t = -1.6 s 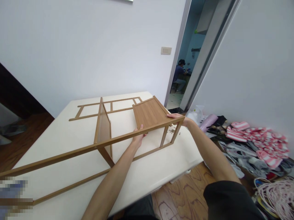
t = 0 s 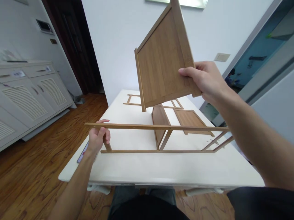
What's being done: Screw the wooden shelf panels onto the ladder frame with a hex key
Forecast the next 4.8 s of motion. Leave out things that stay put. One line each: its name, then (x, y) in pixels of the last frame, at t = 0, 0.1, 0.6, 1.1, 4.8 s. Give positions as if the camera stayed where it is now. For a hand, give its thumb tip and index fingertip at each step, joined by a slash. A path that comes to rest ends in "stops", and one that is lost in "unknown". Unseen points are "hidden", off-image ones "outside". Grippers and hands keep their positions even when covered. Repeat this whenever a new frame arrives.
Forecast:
wooden ladder frame with attached shelf: (170, 128) (170, 128) (173, 125) (169, 125) (190, 123)
wooden shelf panel: (163, 60) (169, 59) (186, 71) (182, 72) hidden
left hand: (104, 127)/(107, 128) (104, 126)/(105, 133) (108, 129)/(104, 141) (103, 129)/(100, 143) unknown
right hand: (178, 71)/(184, 77) (182, 71)/(190, 77) (197, 80)/(202, 86) (194, 78)/(199, 84) (209, 148)/(207, 151)

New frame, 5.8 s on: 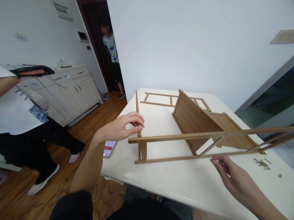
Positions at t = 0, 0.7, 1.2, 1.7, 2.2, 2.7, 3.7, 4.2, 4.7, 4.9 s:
wooden shelf panel: (139, 121) (135, 114) (134, 118) (136, 118) (136, 117) (136, 118) (134, 120) (132, 121) stops
small metal screw: hidden (124, 157) (138, 161) (147, 163) (153, 165) (155, 169) (134, 136) (130, 137) stops
left hand: (143, 129)/(144, 129) (143, 130)/(142, 132) (141, 128)/(141, 130) (143, 128)/(142, 130) (141, 127)/(144, 130) (140, 130)/(145, 130) (140, 133)/(144, 129) stops

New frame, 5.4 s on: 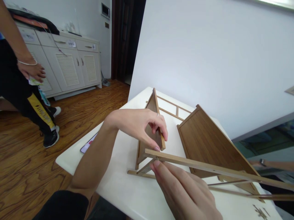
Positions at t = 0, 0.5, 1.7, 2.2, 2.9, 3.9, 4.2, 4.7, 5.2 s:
wooden shelf panel: (150, 130) (150, 130) (149, 128) (148, 128) (150, 133) (152, 137) stops
silver hex key: hidden (179, 186) (180, 182) (181, 182) (183, 182) (185, 182) (187, 182) (199, 189) (188, 183)
left hand: (158, 151)/(165, 143) (156, 152)/(165, 142) (154, 147)/(160, 143) (155, 144)/(164, 144) (148, 160)/(160, 148) (152, 158)/(163, 152) (152, 157)/(157, 169) stops
right hand: (164, 173)/(155, 165) (163, 163)/(160, 156) (165, 159)/(164, 152) (163, 159)/(164, 152) (164, 162)/(163, 150) (163, 161)/(171, 155) (162, 160)/(173, 157) (195, 182)/(188, 170) unknown

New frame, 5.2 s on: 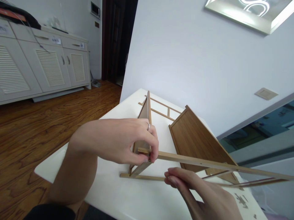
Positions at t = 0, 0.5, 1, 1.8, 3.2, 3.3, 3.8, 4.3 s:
silver hex key: (178, 177) (170, 174) (162, 170) (150, 167) stops

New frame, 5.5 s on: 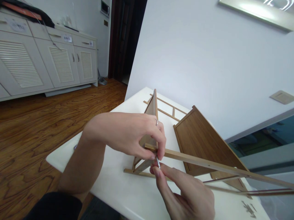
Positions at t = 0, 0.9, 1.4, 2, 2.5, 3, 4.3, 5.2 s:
wooden ladder frame with attached shelf: (236, 171) (233, 171) (233, 170) (235, 170) (237, 169) (239, 170) (242, 172) (238, 169)
silver hex key: (158, 163) (149, 171) (147, 170) (143, 167) (146, 162) (156, 160) (148, 168) (143, 166)
left hand: (152, 156)/(158, 163) (153, 157)/(158, 164) (148, 153)/(165, 147) (140, 154)/(161, 144) (141, 153)/(161, 139) (142, 155)/(161, 139) (141, 153)/(162, 139) (140, 153)/(162, 139)
right hand: (158, 170)/(155, 170) (146, 175)/(148, 168) (147, 174)/(147, 167) (147, 167)/(148, 164) (153, 160)/(151, 159) (156, 163)/(158, 162) (146, 175)/(148, 167) (149, 167)/(150, 163)

